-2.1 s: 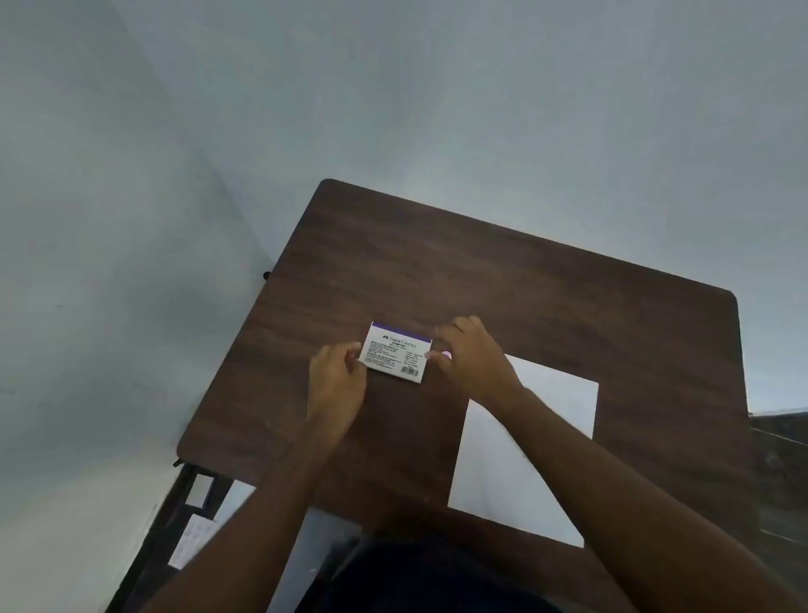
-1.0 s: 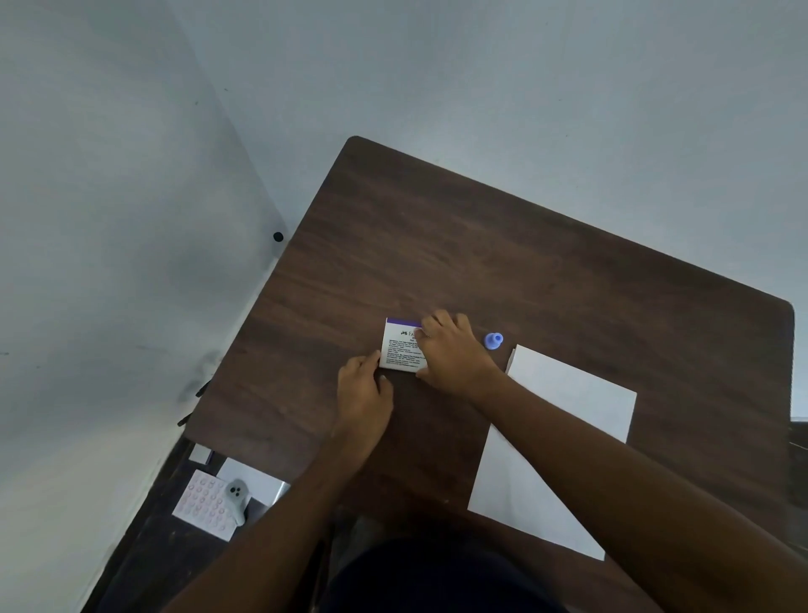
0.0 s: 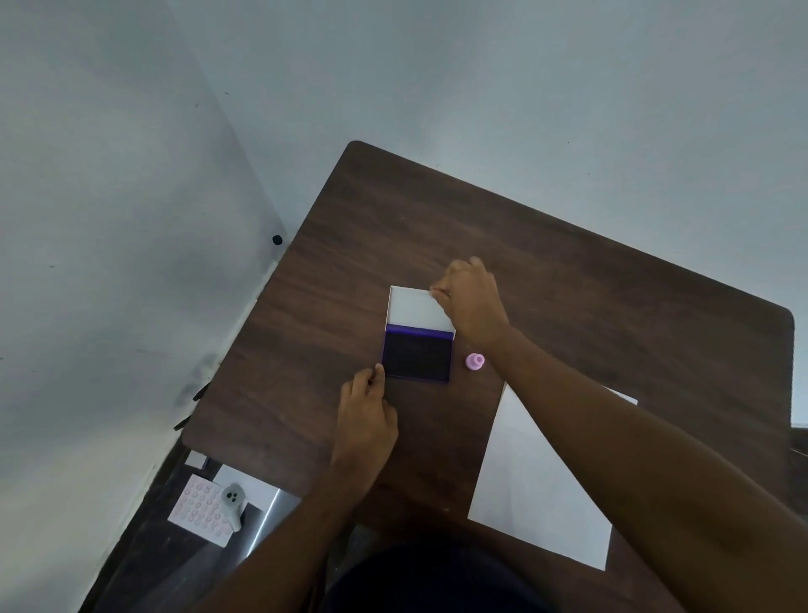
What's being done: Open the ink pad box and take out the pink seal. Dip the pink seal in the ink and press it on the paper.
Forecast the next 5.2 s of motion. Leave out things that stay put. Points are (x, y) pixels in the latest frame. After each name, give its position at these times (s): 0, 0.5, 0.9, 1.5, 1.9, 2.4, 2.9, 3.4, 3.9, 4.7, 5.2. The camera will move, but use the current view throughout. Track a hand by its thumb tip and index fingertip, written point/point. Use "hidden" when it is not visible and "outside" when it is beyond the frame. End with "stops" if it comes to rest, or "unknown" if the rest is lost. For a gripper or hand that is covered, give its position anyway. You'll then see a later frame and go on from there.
pink seal: (475, 361) (475, 361) (475, 361) (477, 361) (476, 380) (474, 383) (473, 381) (466, 379) (433, 385) (425, 372) (433, 365)
pink seal cap: (473, 364) (473, 364) (473, 364) (475, 363) (470, 381) (467, 382) (466, 380) (438, 376) (356, 381) (346, 377) hidden
left hand: (387, 396)/(378, 361) (385, 395)/(377, 361) (380, 385)/(377, 358) (408, 384)/(416, 363) (450, 388)/(444, 367) (466, 389)/(460, 372) (463, 386)/(454, 365) (439, 385)/(435, 362) (361, 391)/(351, 373) (354, 376)/(345, 361) (432, 383)/(422, 349)
right hand: (434, 288)/(438, 296) (429, 294)/(431, 286) (463, 304)/(461, 311) (474, 359)/(478, 365) (469, 371)/(478, 381) (476, 377)/(470, 380) (478, 373)/(469, 376) (473, 375)/(464, 377) (440, 381)/(431, 382) (433, 370)/(420, 371) (440, 368)/(418, 359)

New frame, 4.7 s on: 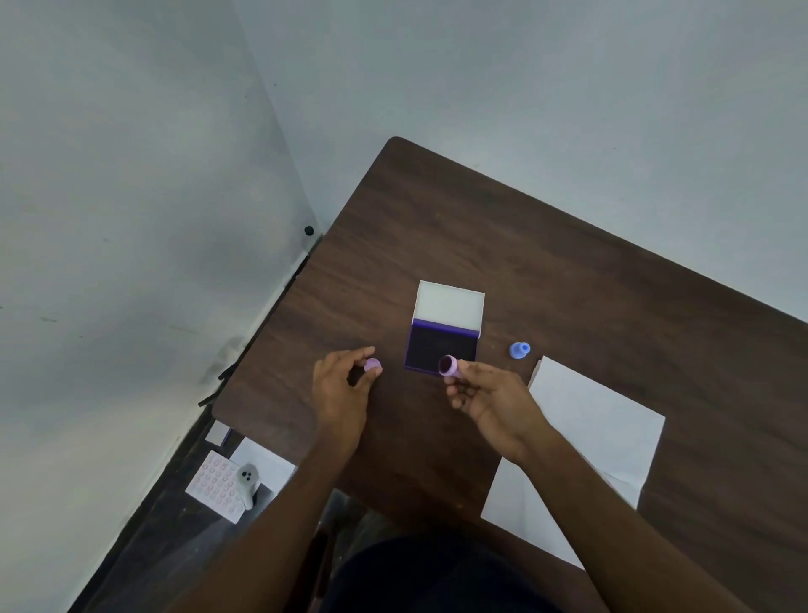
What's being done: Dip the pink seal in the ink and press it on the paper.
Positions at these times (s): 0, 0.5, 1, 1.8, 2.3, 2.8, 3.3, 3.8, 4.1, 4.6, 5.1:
pink seal: (451, 367) (461, 360) (465, 356) (441, 348) (431, 350) (429, 351) (428, 351) (431, 351) (509, 355) (569, 371) (560, 369)
left hand: (379, 365)/(371, 350) (458, 377)/(451, 343) (460, 374)/(448, 344) (421, 369)/(403, 335) (418, 370)/(405, 338) (419, 368)/(404, 337) (419, 367)/(405, 334) (419, 367)/(407, 336) (449, 364)/(444, 344) (528, 409)/(514, 383) (534, 400)/(521, 380)
right hand: (459, 365)/(445, 365) (467, 363)/(445, 353) (471, 361)/(445, 348) (439, 357)/(441, 347) (430, 363)/(432, 345) (430, 366)/(431, 348) (429, 363)/(430, 348) (430, 365)/(429, 345) (508, 357)/(507, 360) (559, 368)/(561, 375) (553, 365)/(554, 372)

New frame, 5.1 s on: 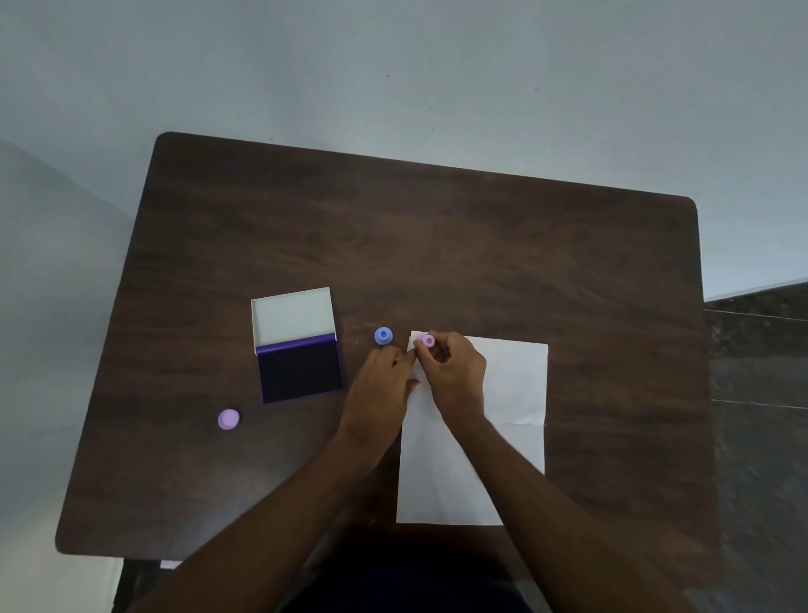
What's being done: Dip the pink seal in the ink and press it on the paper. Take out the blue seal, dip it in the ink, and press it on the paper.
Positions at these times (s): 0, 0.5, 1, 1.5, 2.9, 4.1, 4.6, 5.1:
pink seal: (428, 341) (425, 341) (426, 342) (426, 341) (377, 368) (275, 387) (260, 399) (254, 405)
pink seal cap: (229, 418) (229, 418) (229, 418) (229, 418) (229, 418) (221, 420) (246, 410) (248, 409)
left hand: (414, 382)/(401, 362) (415, 382)/(401, 366) (414, 375)/(401, 363) (413, 377)/(400, 365) (343, 403)/(328, 384) (225, 421)/(213, 411) (248, 416)/(234, 395) (253, 423)/(231, 397)
right hand: (422, 339)/(430, 342) (419, 340)/(428, 346) (418, 338)/(429, 347) (416, 337)/(428, 347) (371, 364)/(375, 360) (270, 389)/(281, 373) (259, 400)/(263, 387) (253, 406)/(258, 392)

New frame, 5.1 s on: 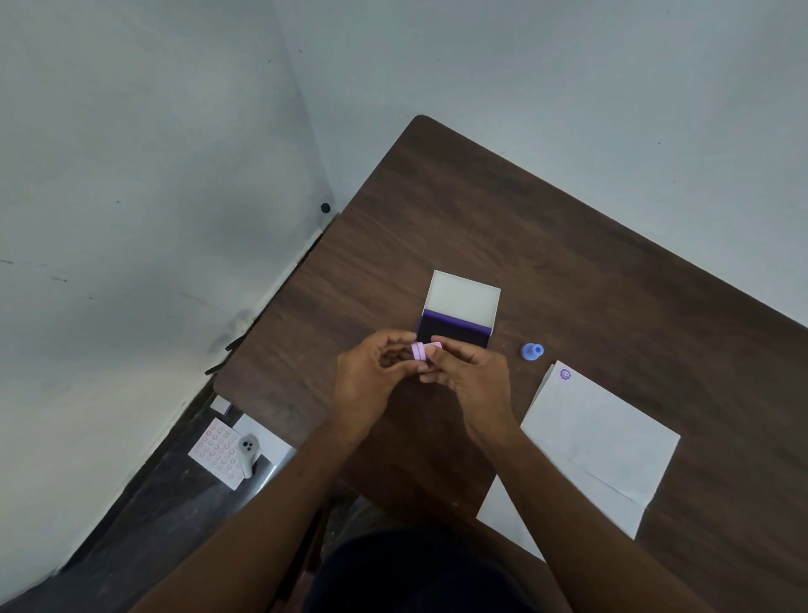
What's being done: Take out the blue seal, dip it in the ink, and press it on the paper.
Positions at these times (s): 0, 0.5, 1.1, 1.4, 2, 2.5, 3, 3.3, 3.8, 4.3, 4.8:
pink seal: (428, 350) (430, 351) (506, 320) (559, 326) stops
pink seal cap: (417, 351) (420, 351) (495, 319) (550, 323) stops
blue seal: (533, 351) (533, 351) (533, 351) (533, 351) (533, 351) (533, 351) (527, 349) (535, 342) (536, 338) stops
blue seal cap: (530, 353) (530, 353) (530, 353) (530, 353) (530, 353) (527, 351) (524, 349) (526, 341) (525, 335) stops
left hand: (423, 364)/(410, 335) (423, 363)/(419, 340) (467, 359)/(463, 335) (515, 348)/(508, 327) (521, 330)/(520, 317) (516, 330)/(517, 321) (512, 335)/(513, 323) (513, 333)/(505, 322) (525, 341)/(520, 321) stops
right hand: (430, 350)/(433, 341) (434, 351)/(433, 347) (501, 314)/(505, 317) (557, 318)/(555, 332) (549, 327)/(552, 328) (534, 333)/(540, 336) (521, 353)/(530, 350) (532, 335)/(532, 341) (536, 337)/(529, 332) stops

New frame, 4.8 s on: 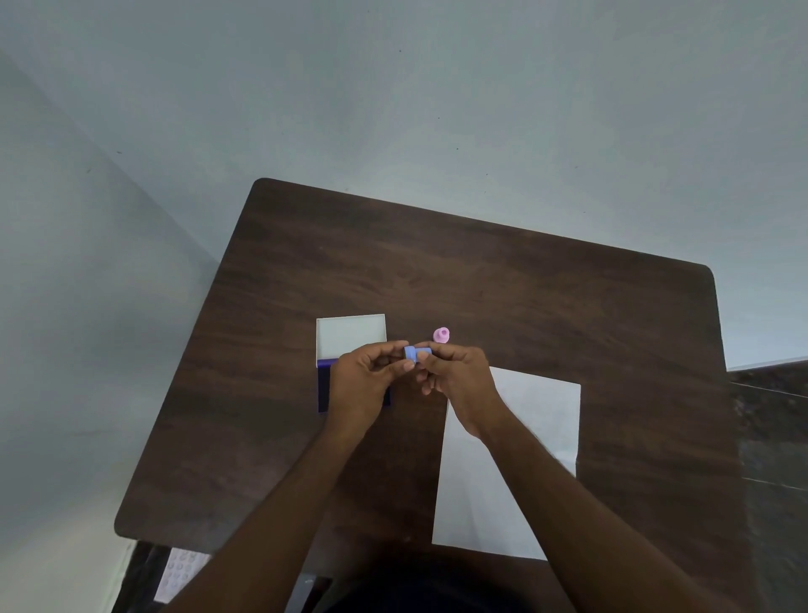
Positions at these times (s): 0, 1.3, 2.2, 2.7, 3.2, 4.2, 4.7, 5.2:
blue seal: (420, 354) (375, 367) (327, 394) (337, 385) (345, 379) (337, 379) (354, 389) (351, 388)
blue seal cap: (410, 354) (314, 388) (272, 415) hidden hidden (277, 419) stops
left hand: (409, 359)/(402, 341) (326, 396)/(312, 373) (279, 422)/(263, 401) (338, 404)/(322, 373) (351, 395)/(328, 363) (341, 392)/(328, 367) (349, 413)/(316, 375) (348, 400)/(320, 373)
right hand: (420, 353)/(415, 351) (379, 368)/(370, 361) (338, 391)/(325, 389) (350, 384)/(330, 382) (355, 381)/(335, 372) (351, 375)/(340, 379) (348, 389)/(358, 386) (344, 394)/(355, 377)

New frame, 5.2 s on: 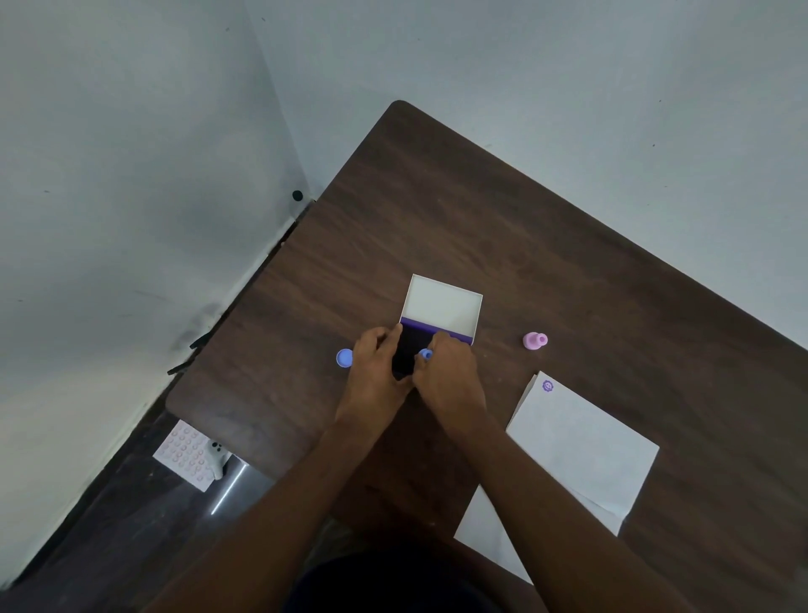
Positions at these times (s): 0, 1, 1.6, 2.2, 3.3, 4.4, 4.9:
blue seal: (425, 355) (462, 358) (572, 396) (559, 395) (554, 387) (567, 409) (520, 377)
left hand: (418, 365)/(397, 327) (424, 372)/(405, 325) (546, 393)/(548, 367) (545, 402)/(537, 371) (541, 403)/(530, 372) (538, 400)/(524, 368) (473, 375)/(467, 355)
right hand: (416, 358)/(430, 344) (453, 360)/(460, 366) (566, 392)/(573, 401) (553, 391)/(559, 398) (532, 393)/(548, 384) (561, 404)/(571, 406) (521, 378)/(529, 371)

